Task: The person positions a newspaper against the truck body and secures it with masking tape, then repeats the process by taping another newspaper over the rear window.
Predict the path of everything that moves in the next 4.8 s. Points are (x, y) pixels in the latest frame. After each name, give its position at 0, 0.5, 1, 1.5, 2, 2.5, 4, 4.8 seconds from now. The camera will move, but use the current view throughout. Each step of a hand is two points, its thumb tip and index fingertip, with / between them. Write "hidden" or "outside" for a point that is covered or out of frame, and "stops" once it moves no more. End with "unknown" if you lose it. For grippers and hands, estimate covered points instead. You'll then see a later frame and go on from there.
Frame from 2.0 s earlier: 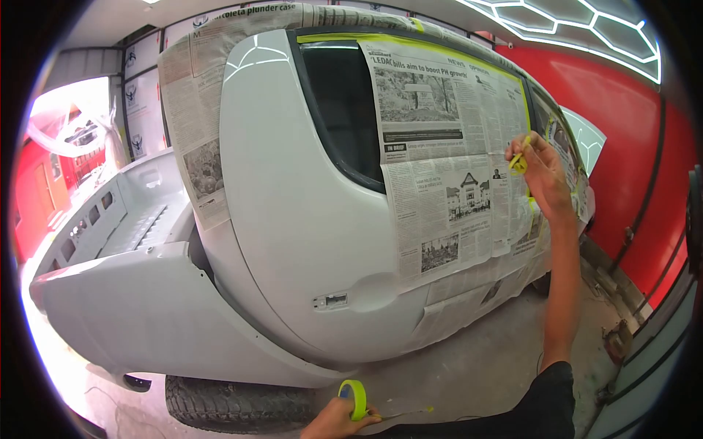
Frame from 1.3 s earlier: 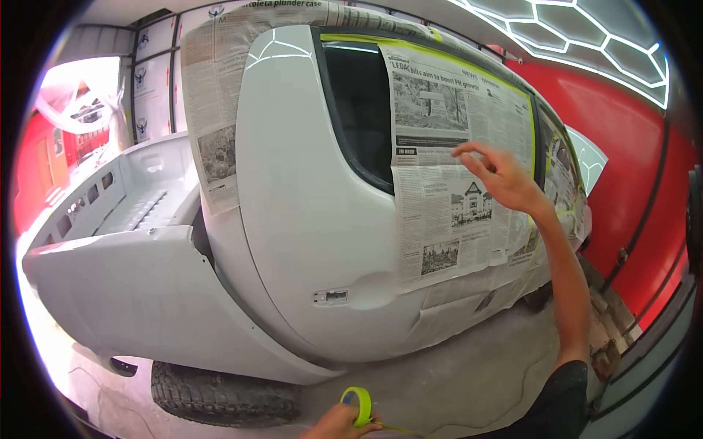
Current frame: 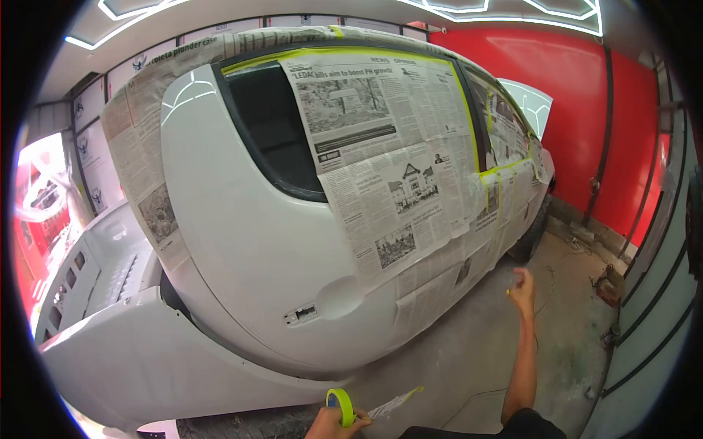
neon yellow masking tape roll: (339, 407) (381, 395) (393, 382) (334, 380) (297, 384) (290, 394) (288, 321) (272, 225)
newspaper sheet with yellow taped edge: (390, 408) (432, 420) (471, 398) (444, 388) (406, 387) (396, 386) (352, 201) (311, 130)
small scrap of yellow tape: (512, 290) (498, 355) (480, 405) outside (457, 437) (451, 434) hidden hidden
left hand: (368, 421)/(363, 417) (411, 408)/(407, 403) (426, 384)/(420, 385) (372, 374)/(362, 373) (337, 379)/(328, 378) (329, 386)/(321, 386) (318, 311)/(317, 316) (301, 210)/(298, 220)
right hand: (513, 288)/(514, 272) outside (481, 427)/(484, 425) (466, 434)/outside (455, 430)/(456, 437) (455, 430)/(459, 436) (274, 106)/(279, 105) (225, 74)/(227, 65)

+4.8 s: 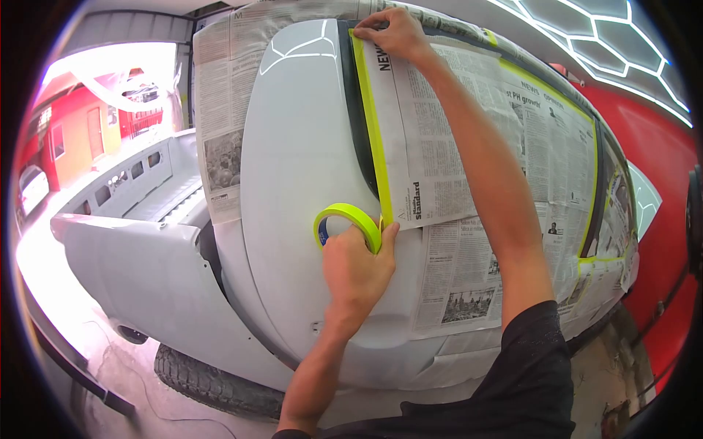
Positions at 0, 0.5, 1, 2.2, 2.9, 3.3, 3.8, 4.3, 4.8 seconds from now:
neon yellow masking tape roll: (347, 229) (351, 225) (352, 225) (355, 248) stops
newspaper sheet with yellow taped edge: (437, 137) (432, 140) (434, 139) (435, 155) stops
left hand: (387, 228)/(380, 237) (398, 221)/(385, 226) (392, 222)/(383, 230) (402, 249)/(394, 249) stops
right hand: (353, 35)/(358, 27) (353, 35)/(361, 31) (353, 35)/(361, 32) (363, 30)/(355, 24) (361, 26)/(364, 28) (365, 26)/(362, 23) (364, 26)/(360, 24) (354, 26)/(360, 28) (355, 25)/(361, 28)

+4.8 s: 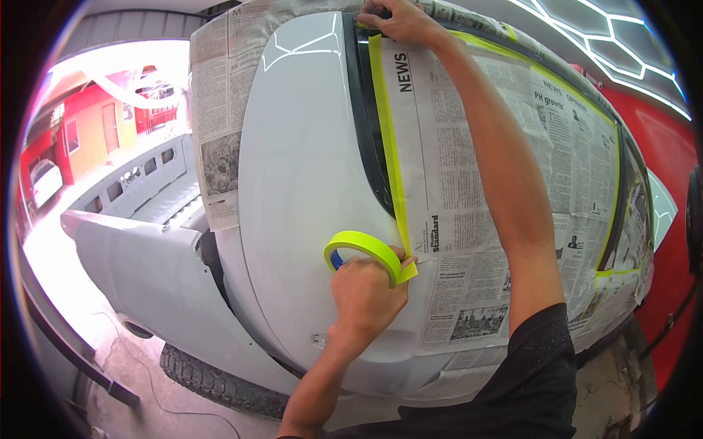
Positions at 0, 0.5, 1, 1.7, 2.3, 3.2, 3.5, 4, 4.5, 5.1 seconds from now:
neon yellow masking tape roll: (362, 257) (363, 256) (363, 256) (362, 256) (330, 269) (223, 54) (261, 8) outside outside outside
newspaper sheet with yellow taped edge: (455, 157) (458, 155) (453, 155) (453, 154) (474, 189) (317, 228) (308, 183) (302, 137) (295, 121) (297, 119)
left hand: (410, 262)/(400, 261) (410, 261)/(400, 258) (409, 262)/(399, 262) (410, 261)/(400, 260) (382, 265)/(372, 267) (277, 88)/(270, 60) (303, 50)/(289, 29) (339, 18)/(319, 14) (353, 13)/(336, 8) (348, 13)/(331, 7)
right hand: (362, 16)/(369, 20) (365, 18)/(372, 20) (359, 22)/(364, 18) (359, 20)/(364, 17) (386, 72)/(395, 46) (400, 256)/(398, 249) (401, 221)/(418, 178) (383, 187)/(399, 153) (379, 167)/(386, 140) (379, 166)/(384, 138)

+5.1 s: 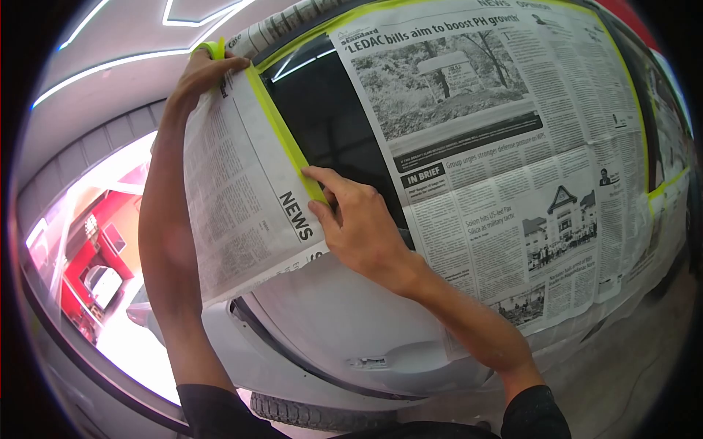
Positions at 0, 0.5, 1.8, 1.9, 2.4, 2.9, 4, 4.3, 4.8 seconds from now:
neon yellow masking tape roll: (209, 52) (211, 53) (210, 74) (209, 74) (209, 73) (210, 73) (218, 65) (212, 62) (206, 67)
newspaper sheet with yellow taped edge: (242, 189) (243, 188) (242, 197) (243, 198) (242, 187) (245, 185) (261, 198) (264, 195) (266, 192)
left hand: (246, 64)/(234, 65) (247, 62)/(231, 66) (248, 80)/(250, 70) (248, 80)/(251, 71) (249, 78)/(250, 70) (250, 79)/(250, 70) (250, 80)/(256, 70) (253, 69)/(251, 64) (248, 64)/(241, 64)
right hand: (314, 203)/(311, 172) (316, 202)/(313, 171) (318, 201)/(314, 171) (319, 200)/(315, 169) (319, 181)/(310, 146) (326, 177)/(319, 148) (355, 176)/(352, 147) (351, 168)/(346, 145) (353, 175)/(346, 159)

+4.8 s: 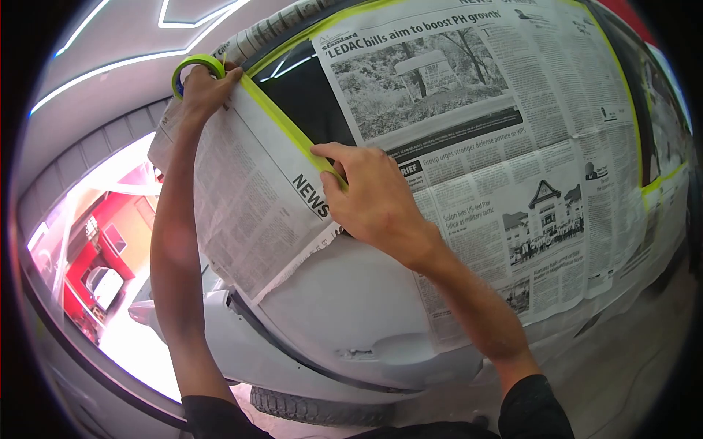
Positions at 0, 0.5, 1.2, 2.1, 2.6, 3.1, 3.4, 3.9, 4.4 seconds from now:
neon yellow masking tape roll: (198, 75) (205, 74) (209, 85) (215, 103) (218, 106) (233, 126) (239, 138) (209, 75) (198, 70)
newspaper sheet with yellow taped edge: (255, 192) (249, 194) (239, 192) (237, 194) (237, 201) (238, 204) (239, 203) (233, 192) (234, 191)
left hand: (237, 70)/(231, 70) (242, 74)/(239, 68) (237, 99)/(251, 87) (246, 113)/(256, 99) (251, 114)/(261, 104) (264, 140)/(272, 133) (272, 151)/(278, 143) (244, 78)/(247, 70) (240, 67)/(233, 68)
right hand: (331, 174)/(326, 159) (318, 189)/(316, 165) (314, 200)/(308, 178) (316, 208)/(314, 185) (325, 206)/(318, 191) (329, 219)/(322, 196) (324, 223)/(319, 193) (323, 224)/(318, 190) (329, 226)/(320, 190)

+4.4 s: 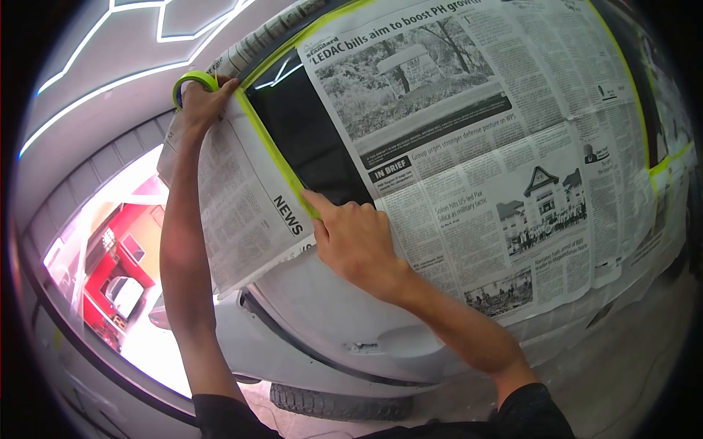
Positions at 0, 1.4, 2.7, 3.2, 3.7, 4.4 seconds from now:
neon yellow masking tape roll: (194, 88) (196, 84) (215, 110) (230, 165) (230, 165) (271, 192)
newspaper sheet with yellow taped edge: (236, 198) (237, 194) (240, 199) (238, 202) (244, 210) (228, 193)
left hand: (233, 81)/(228, 81) (231, 81)/(217, 89) (250, 121)/(254, 111) (272, 167)/(273, 156) (273, 166)/(274, 156) (306, 206)/(307, 198)
right hand: (325, 225)/(315, 191) (324, 225)/(314, 191) (323, 221)/(316, 200) (318, 224)/(308, 209) (332, 210)/(323, 194) (335, 216)/(330, 200)

